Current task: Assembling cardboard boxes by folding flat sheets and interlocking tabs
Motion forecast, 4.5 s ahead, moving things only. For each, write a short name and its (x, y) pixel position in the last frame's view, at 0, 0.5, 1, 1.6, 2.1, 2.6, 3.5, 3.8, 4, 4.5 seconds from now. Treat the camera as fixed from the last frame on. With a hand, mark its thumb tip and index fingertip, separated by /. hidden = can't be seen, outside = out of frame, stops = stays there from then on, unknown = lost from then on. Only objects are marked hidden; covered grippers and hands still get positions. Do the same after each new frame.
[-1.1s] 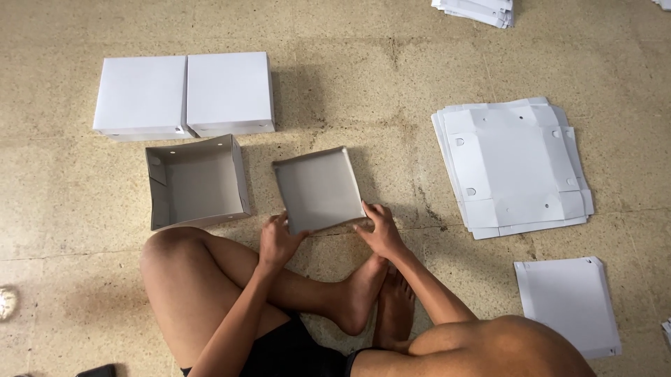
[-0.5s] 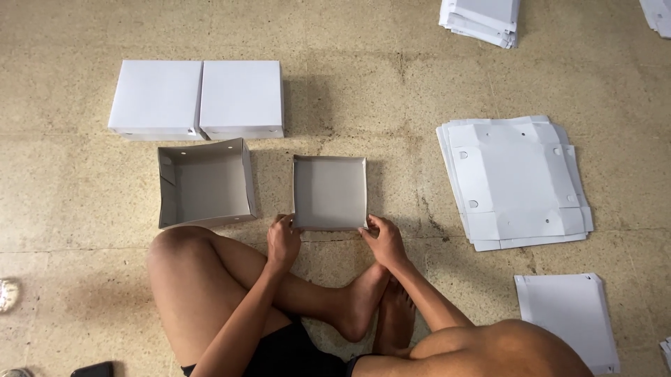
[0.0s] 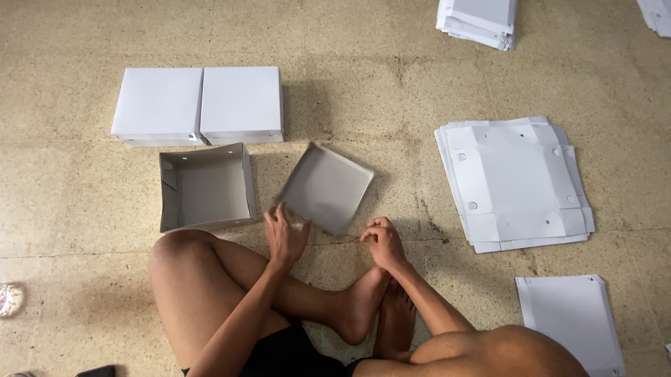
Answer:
left hand: (311, 221)/(285, 203) (300, 223)/(293, 200) (310, 228)/(301, 215) (309, 228)/(301, 215) (298, 226)/(282, 204) (309, 235)/(299, 209) (301, 219)/(275, 200) (303, 224)/(289, 197) (307, 225)/(287, 197) (293, 218)/(283, 203)
right hand: (372, 237)/(364, 242) (367, 236)/(378, 203) (366, 231)/(369, 221) (367, 230)/(372, 219) (367, 233)/(374, 204) (366, 228)/(367, 215) (363, 227)/(367, 231) (368, 229)/(368, 215) (361, 235)/(346, 227) (362, 230)/(377, 196)

